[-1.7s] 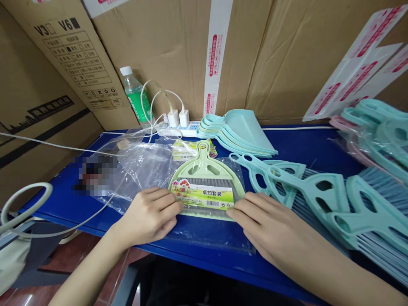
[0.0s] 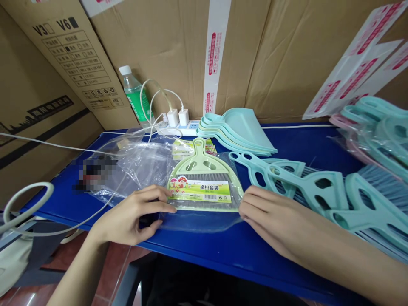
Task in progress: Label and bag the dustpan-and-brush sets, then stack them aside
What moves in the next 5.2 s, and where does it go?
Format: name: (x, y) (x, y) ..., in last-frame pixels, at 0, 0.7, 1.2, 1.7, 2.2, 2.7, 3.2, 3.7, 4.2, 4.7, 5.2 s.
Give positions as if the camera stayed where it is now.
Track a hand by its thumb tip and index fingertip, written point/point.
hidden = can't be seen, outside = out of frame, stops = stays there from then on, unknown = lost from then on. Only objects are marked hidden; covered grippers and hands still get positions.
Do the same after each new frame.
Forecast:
left hand: (163, 215)/(179, 216) (169, 199)/(173, 204) (177, 210)/(182, 210) (171, 191)/(172, 196) (167, 189)/(174, 192) (168, 187)/(173, 189) (166, 182)/(171, 185) (199, 220)/(211, 201) (173, 207)/(187, 200) (174, 205)/(184, 200) (210, 224)/(212, 198)
right hand: (251, 212)/(245, 227) (240, 204)/(240, 220) (230, 209)/(228, 221) (239, 197)/(225, 202) (242, 200)/(223, 202) (238, 196)/(219, 191) (231, 201)/(211, 198) (236, 199)/(215, 198) (241, 200)/(223, 205) (229, 205)/(214, 196) (218, 211)/(210, 199)

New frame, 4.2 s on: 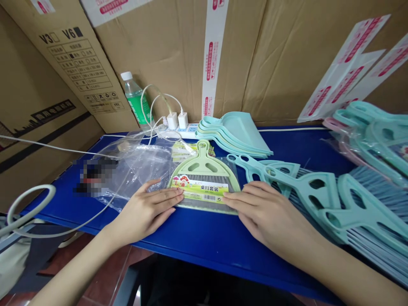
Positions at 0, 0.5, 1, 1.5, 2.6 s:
left hand: (173, 208)/(187, 200) (174, 205)/(184, 200) (209, 224)/(211, 199) (183, 211)/(193, 194) (173, 188)/(180, 191)
right hand: (239, 200)/(222, 205) (227, 205)/(212, 197) (217, 211)/(209, 200) (225, 203)/(218, 197) (234, 195)/(235, 208)

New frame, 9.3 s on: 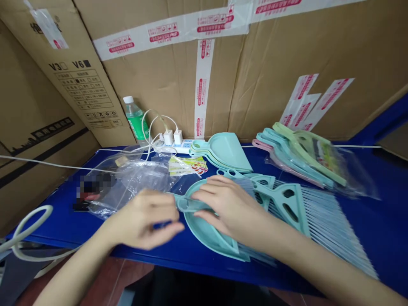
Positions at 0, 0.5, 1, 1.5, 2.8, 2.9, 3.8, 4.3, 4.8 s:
teal hand brush: (226, 212) (214, 206) (203, 218) (203, 217) (203, 217) (204, 217) (205, 212) stops
left hand: (190, 229)/(183, 227) (180, 211)/(182, 202) (166, 214)/(167, 209) (168, 217)/(172, 209) (177, 198)/(184, 201) (176, 200)/(182, 200) (178, 195)/(180, 185) (187, 174)/(190, 175) (200, 171)/(200, 172)
right hand: (194, 212)/(195, 208) (182, 208)/(183, 205) (200, 235)/(190, 205) (200, 240)/(187, 207) (205, 240)/(192, 201) (205, 240)/(193, 201) (205, 238)/(194, 202) (205, 239)/(193, 200) (203, 238)/(194, 197)

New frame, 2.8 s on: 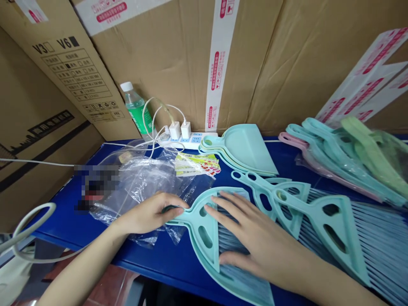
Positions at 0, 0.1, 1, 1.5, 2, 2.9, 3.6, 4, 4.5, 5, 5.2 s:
yellow-green label card: (196, 163) (196, 163) (196, 163) (199, 163) (198, 161) (240, 234) (241, 243) (241, 244) (243, 244) (237, 245) (237, 247)
left hand: (184, 210)/(191, 211) (182, 211)/(189, 210) (185, 205)/(187, 189) (195, 177)/(199, 177) (210, 172)/(210, 173) (244, 275)/(244, 268) outside/(235, 269) outside/(232, 270) (237, 282)/(237, 256) (189, 211)/(196, 196) (165, 205)/(172, 192)
right hand: (216, 261)/(201, 211) (217, 261)/(203, 210) (217, 259)/(203, 211) (217, 259)/(203, 209) (215, 261)/(203, 206) (240, 202)/(225, 194) (233, 216)/(226, 205) (233, 218)/(226, 203) (233, 219)/(226, 205) (229, 279)/(215, 199) (229, 285)/(213, 200)

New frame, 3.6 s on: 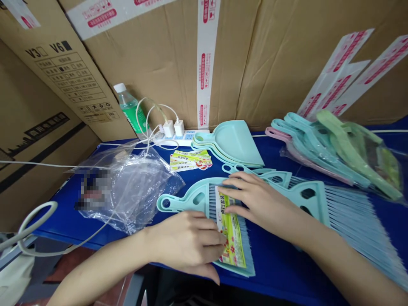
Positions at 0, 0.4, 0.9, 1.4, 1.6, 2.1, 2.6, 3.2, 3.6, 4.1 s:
teal dustpan: (215, 223) (215, 223) (215, 223) (215, 223) (215, 223) (214, 225) (202, 203) (213, 196) (215, 197) (211, 206)
teal hand brush: (207, 212) (207, 212) (207, 212) (207, 212) (207, 212) (206, 219) (194, 198) (203, 192) (204, 193) (199, 203)
yellow-green label card: (229, 228) (230, 228) (231, 228) (227, 231) (227, 232) (228, 232) (215, 204) (226, 199) (226, 199) (220, 208)
left hand: (232, 284)/(223, 250) (227, 279)/(221, 251) (222, 256)/(224, 237) (182, 201)/(188, 188) (160, 197)/(166, 186) (180, 213)/(195, 189) (163, 195)/(172, 163) (153, 185)/(154, 170) (151, 194)/(158, 187) (153, 183)/(156, 188)
right hand: (223, 204)/(216, 196) (222, 206)/(216, 194) (223, 207)/(217, 195) (218, 259)/(207, 190) (218, 263)/(204, 192) (212, 229)/(207, 187) (231, 180)/(239, 149) (224, 182)/(238, 152) (224, 184)/(213, 168) (217, 193)/(205, 184)

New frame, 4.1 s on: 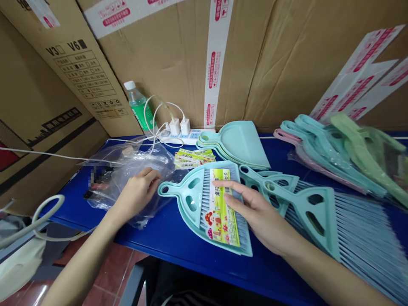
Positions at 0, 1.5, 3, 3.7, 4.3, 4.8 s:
teal dustpan: (212, 204) (206, 207) (196, 205) (194, 214) stops
teal hand brush: (201, 200) (195, 205) (188, 202) (187, 208) stops
yellow-green label card: (221, 207) (210, 210) (204, 208) (206, 216) (210, 215) (209, 215)
clear plastic bag: (139, 183) (160, 200) (175, 210) (186, 218) stops
left hand: (157, 178)/(160, 184) (188, 195)/(191, 195) (156, 188)/(157, 193) (157, 181)/(161, 185) (157, 180)/(161, 186) (159, 182)/(166, 183)
right hand: (219, 191)/(207, 182) (214, 195)/(201, 184) (216, 190)/(201, 185) (220, 202)/(213, 186) (230, 202)/(220, 189) (230, 209)/(226, 193)

